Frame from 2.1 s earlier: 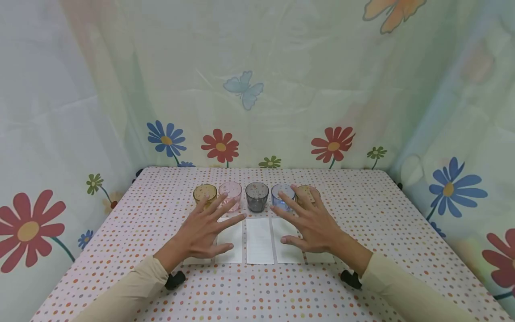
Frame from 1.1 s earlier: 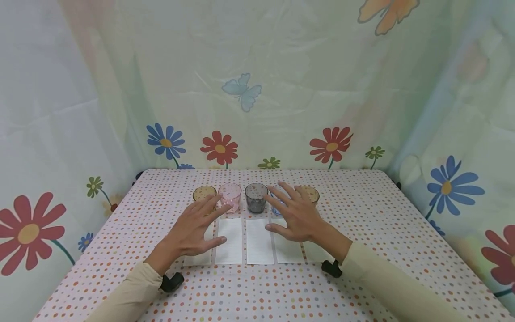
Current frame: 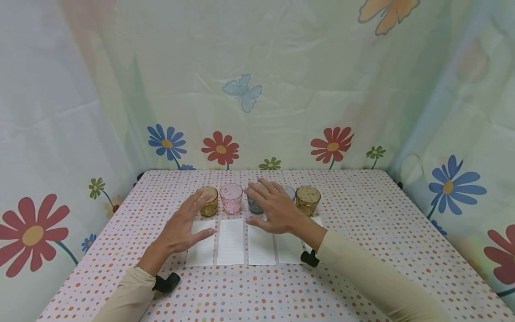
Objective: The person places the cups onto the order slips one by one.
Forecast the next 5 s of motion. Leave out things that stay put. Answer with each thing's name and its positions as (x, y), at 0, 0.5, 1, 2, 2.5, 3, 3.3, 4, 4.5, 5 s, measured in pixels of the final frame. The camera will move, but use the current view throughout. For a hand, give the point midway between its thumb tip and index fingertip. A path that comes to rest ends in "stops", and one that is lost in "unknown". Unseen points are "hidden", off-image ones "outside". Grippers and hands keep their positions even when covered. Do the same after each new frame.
left hand: (224, 213) (218, 208) (208, 202) (202, 201) stops
right hand: (257, 205) (249, 202) (243, 198) (222, 197) (216, 197) stops

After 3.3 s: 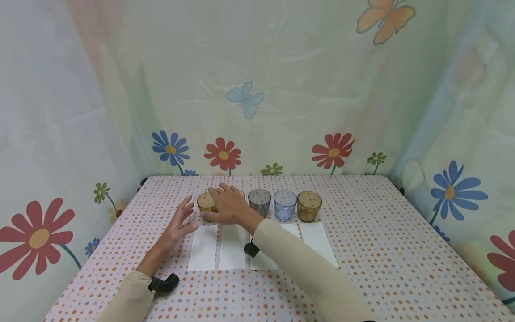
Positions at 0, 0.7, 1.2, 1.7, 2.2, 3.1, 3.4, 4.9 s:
amber glass cup: (208, 206) (208, 206) (208, 206) (208, 206) (205, 202) (203, 215) (203, 219) (201, 233)
left hand: (205, 209) (205, 209) (206, 210) (205, 209) (204, 210) (201, 216) (200, 218) (206, 222)
right hand: (216, 201) (218, 201) (218, 201) (217, 200) (215, 196) (212, 208) (211, 214) (211, 229)

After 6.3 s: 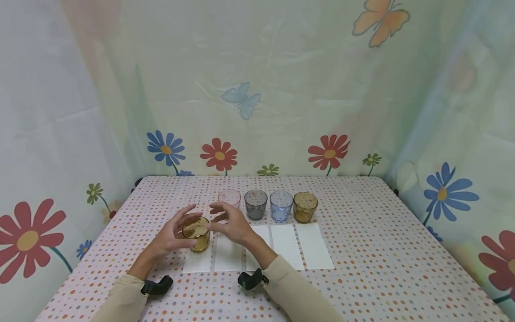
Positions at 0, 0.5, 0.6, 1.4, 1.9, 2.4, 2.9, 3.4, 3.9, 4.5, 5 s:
right hand: (219, 215) (230, 208) (233, 206) (239, 199) (239, 197) (241, 195) (241, 196) stops

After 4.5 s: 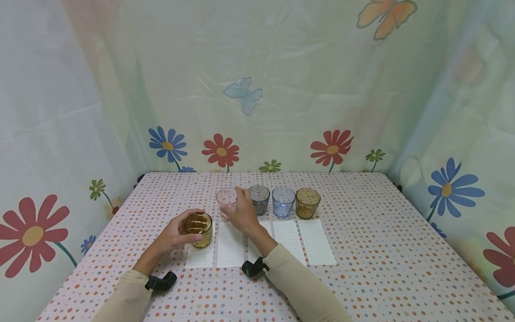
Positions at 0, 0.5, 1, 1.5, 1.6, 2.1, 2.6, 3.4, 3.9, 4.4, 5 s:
pink glass cup: (228, 201) (229, 200) (231, 200) (230, 205) (230, 205) (230, 210) (230, 216) (229, 229) stops
right hand: (240, 195) (240, 195) (242, 195) (242, 200) (242, 201) (242, 206) (242, 210) (240, 224) (240, 224) (243, 223) (251, 216)

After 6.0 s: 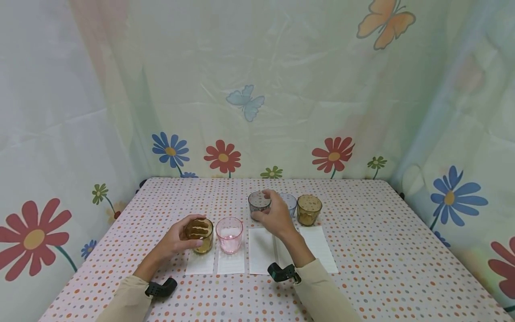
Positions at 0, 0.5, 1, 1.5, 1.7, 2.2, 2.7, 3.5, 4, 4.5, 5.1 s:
right hand: (269, 201) (267, 196) (265, 195) (266, 197) (266, 197) (266, 195) (265, 195) (264, 196) (262, 197) (258, 199) (259, 201)

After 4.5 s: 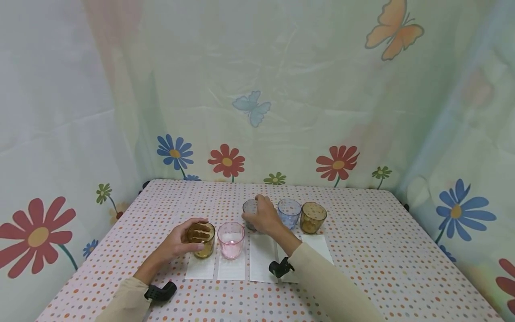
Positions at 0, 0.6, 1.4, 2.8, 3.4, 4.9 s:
gray glass cup: (253, 215) (254, 216) (260, 224) (261, 242) stops
right hand: (261, 205) (261, 207) (266, 215) (266, 235) (268, 238) (271, 230)

